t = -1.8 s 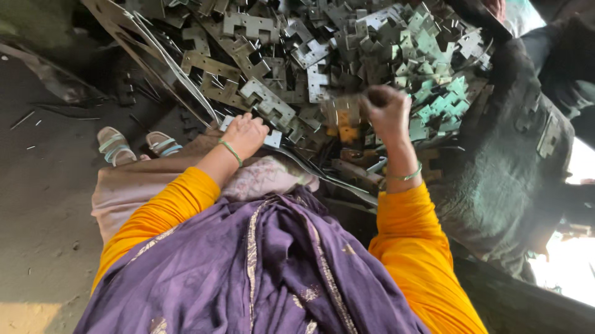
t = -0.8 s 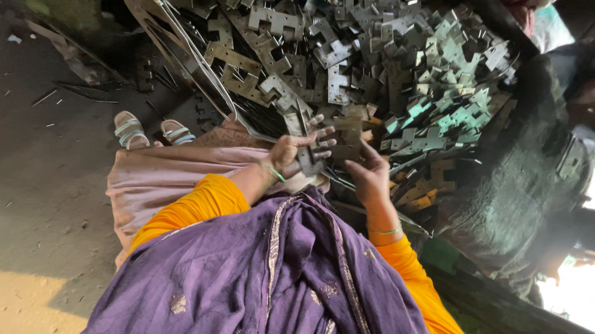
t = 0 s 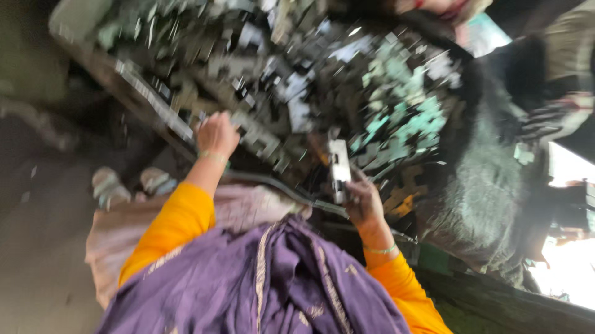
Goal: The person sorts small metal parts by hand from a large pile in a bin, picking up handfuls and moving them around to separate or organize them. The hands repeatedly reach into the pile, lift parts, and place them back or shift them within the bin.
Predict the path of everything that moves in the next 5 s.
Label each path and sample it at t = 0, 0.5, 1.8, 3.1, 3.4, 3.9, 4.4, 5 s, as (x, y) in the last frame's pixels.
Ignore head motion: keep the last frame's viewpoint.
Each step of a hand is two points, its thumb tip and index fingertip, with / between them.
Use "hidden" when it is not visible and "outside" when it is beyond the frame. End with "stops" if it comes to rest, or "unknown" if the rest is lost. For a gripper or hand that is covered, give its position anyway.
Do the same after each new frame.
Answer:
notched steel hinge plate: (339, 170) (468, 166) hidden hidden hidden hidden hidden hidden
brownish notched hinge plate: (340, 173) (468, 168) hidden hidden hidden hidden hidden hidden
notched steel hinge plate: hidden (219, 124) (237, 158) (240, 148) (235, 155) (267, 154) (317, 156) (465, 169)
brownish notched hinge plate: hidden (333, 148) (333, 148) (332, 140) (331, 139) (350, 125) (322, 159) (465, 171)
left hand: (237, 126)/(228, 120) (200, 106)/(212, 105) (245, 157)/(245, 156) (249, 139)/(251, 131) (243, 142)/(253, 138) (273, 149)/(283, 139) (297, 155)/(301, 149) (254, 131)/(244, 123)
right hand: (345, 180)/(343, 158) (461, 178)/(489, 166) (360, 164)/(358, 151) (332, 172)/(318, 159) (325, 170)/(318, 165) (364, 130)/(367, 120) (338, 170)/(336, 149) (453, 176)/(468, 160)

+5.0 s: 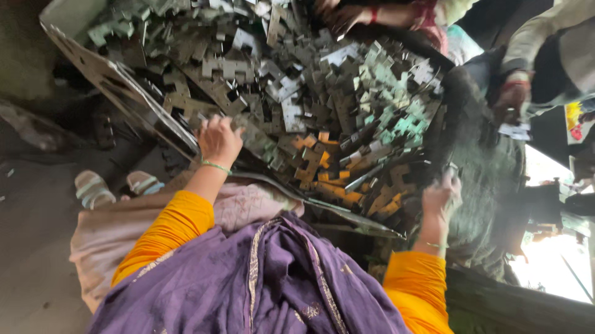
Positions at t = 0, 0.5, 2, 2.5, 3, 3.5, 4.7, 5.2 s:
notched steel hinge plate: (448, 176) (443, 187) hidden hidden hidden hidden hidden hidden
brownish notched hinge plate: (448, 178) (443, 189) hidden hidden hidden hidden hidden hidden
notched steel hinge plate: (219, 125) (228, 125) (232, 150) (269, 176) (346, 155) (452, 172) hidden hidden
notched steel hinge plate: hidden hidden (330, 157) (272, 177) (348, 156) (452, 174) hidden hidden
notched steel hinge plate: hidden hidden hidden hidden hidden hidden (173, 112) (206, 136)
left hand: (242, 129)/(232, 120) (192, 101)/(212, 102) (239, 138)/(250, 139) (262, 151)/(276, 155) (228, 123)/(217, 104) (225, 135)/(225, 125) (193, 112)/(199, 95) (217, 135)/(215, 137)
right hand: (436, 182)/(451, 167) (307, 173)/(308, 139) (335, 157)/(337, 139) (274, 195)/(272, 161) (359, 166)/(353, 147) (445, 184)/(457, 174) (303, 155)/(303, 133) (327, 159)/(325, 148)

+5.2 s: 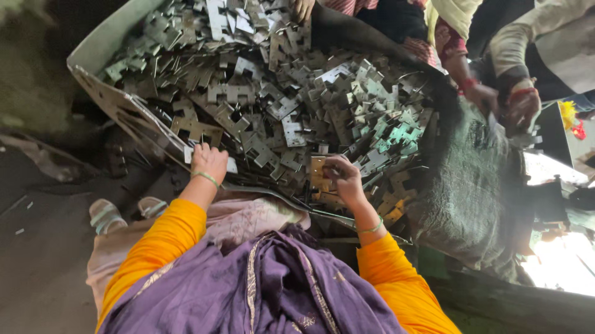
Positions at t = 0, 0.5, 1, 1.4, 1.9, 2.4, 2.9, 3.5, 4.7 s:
notched steel hinge plate: (210, 160) (225, 172) (226, 169) (212, 143) (271, 183) (457, 175) (457, 188) stops
brownish notched hinge plate: (323, 176) (327, 182) (327, 198) (328, 188) (273, 184) (458, 177) (458, 190) stops
notched steel hinge plate: hidden hidden hidden hidden hidden hidden (255, 148) (188, 119) (243, 169)
brownish notched hinge plate: hidden hidden hidden hidden (315, 159) (315, 159) (315, 159) (311, 146) (349, 169)
left hand: (220, 158)/(219, 160) (233, 169)/(233, 171) (232, 170)/(232, 173) (230, 138)/(231, 135) (267, 163)/(283, 167) (265, 164)/(273, 148) (264, 162)/(266, 156) (199, 116)/(206, 104) (250, 158)/(256, 148)
right hand: (328, 172)/(325, 161) (331, 164)/(320, 169) (325, 178)/(321, 173) (334, 172)/(330, 164) (276, 202)/(272, 166) (439, 172)/(452, 158) (367, 167)/(368, 149) (322, 144)/(316, 138) (360, 182)/(363, 163)

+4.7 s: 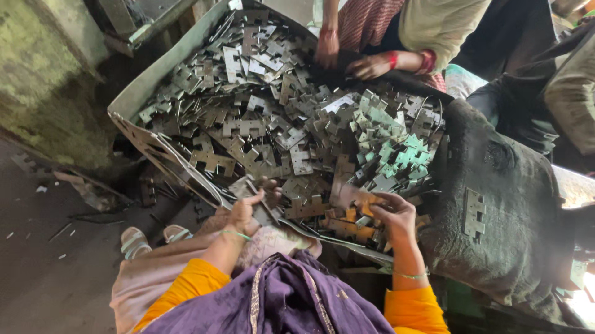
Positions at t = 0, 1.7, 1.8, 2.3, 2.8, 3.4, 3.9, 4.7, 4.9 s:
notched steel hinge plate: (256, 199) (479, 219) (479, 219) (479, 219) (479, 219) (479, 219) hidden hidden hidden
brownish notched hinge plate: (358, 198) (478, 219) (478, 219) (478, 219) (478, 219) (478, 219) hidden hidden hidden
notched steel hinge plate: hidden (229, 155) (230, 156) (202, 159) (263, 185) (279, 198) (311, 190) (471, 213) (471, 213)
brownish notched hinge plate: (307, 208) (307, 208) (307, 208) (304, 217) (332, 218) (319, 189) (313, 193) (471, 214) (471, 214)
notched steel hinge plate: hidden hidden hidden hidden hidden (258, 164) (258, 164) (267, 165) (275, 175)
left hand: (262, 189)/(268, 179) (248, 173)/(223, 142) (251, 169)/(226, 143) (224, 156)/(239, 157) (263, 195)/(264, 195) (274, 205)/(289, 194) (301, 200)/(303, 185) (258, 169)/(248, 166) (275, 178)/(269, 175)
right hand: (370, 210)/(372, 191) (395, 190)/(402, 173) (351, 189)/(352, 169) (314, 214)/(312, 206) (340, 219)/(339, 207) (320, 196)/(324, 166) (324, 210)/(318, 186) (431, 199)/(439, 187) (366, 180)/(381, 160)

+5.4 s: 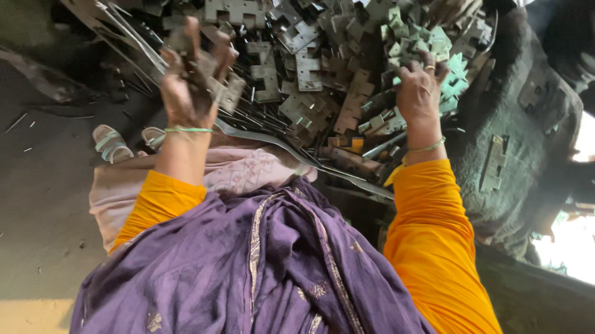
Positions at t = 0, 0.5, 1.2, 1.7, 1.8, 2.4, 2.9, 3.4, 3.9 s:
notched steel hinge plate: (206, 70) (261, 83) (216, 78) (281, 134) (283, 139) (353, 142) (517, 165) (495, 168) (495, 168)
notched steel hinge plate: hidden (400, 79) (382, 126) (290, 142) (288, 142) (356, 145) (517, 167) (495, 169) (495, 169)
notched steel hinge plate: hidden hidden hidden hidden hidden (271, 77) (242, 102) (185, 54) (273, 119)
left hand: (173, 47)/(184, 24) (262, 93)/(257, 73) (224, 82)/(220, 74) (266, 113)/(285, 113) (284, 118)/(291, 121) (267, 122)/(279, 93) (241, 96)/(243, 96) (206, 93)/(194, 43) (266, 121)/(276, 118)
right hand: (399, 89)/(397, 72) (400, 84)/(409, 76) (393, 130)/(399, 120) (296, 154)/(296, 131) (287, 159)/(286, 133) (346, 161)/(346, 139) (497, 170)/(517, 153) (391, 151)/(390, 128) (343, 137)/(342, 129)

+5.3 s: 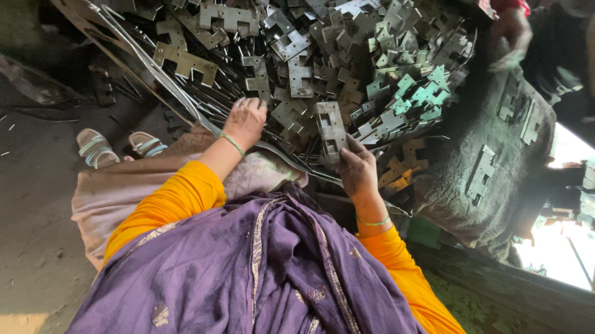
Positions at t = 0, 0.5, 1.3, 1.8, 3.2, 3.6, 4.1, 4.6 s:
notched steel hinge plate: (330, 132) (380, 133) (476, 171) (476, 171) (476, 171) (476, 171) hidden hidden
notched steel hinge plate: (332, 134) (382, 135) (476, 172) (476, 172) (476, 172) (476, 172) hidden hidden
notched steel hinge plate: (257, 78) (255, 79) (252, 87) (258, 119) (323, 122) (413, 142) (415, 141) (473, 169)
notched steel hinge plate: hidden hidden (373, 153) (361, 149) (329, 126) (412, 144) (414, 143) (473, 171)
notched steel hinge plate: hidden hidden hidden hidden (288, 111) (286, 116) (269, 123) (280, 129)
left hand: (260, 113)/(266, 101) (245, 118)/(248, 90) (234, 61)/(240, 61) (264, 132)/(263, 121) (307, 130)/(306, 121) (282, 122)/(263, 99) (259, 134)/(250, 122) (263, 127)/(271, 120)
right hand: (344, 151)/(341, 133) (387, 154)/(387, 141) (378, 164)/(374, 145) (362, 154)/(367, 143) (333, 151)/(337, 129) (412, 163)/(413, 144) (416, 164)/(417, 147) (468, 184)/(491, 165)

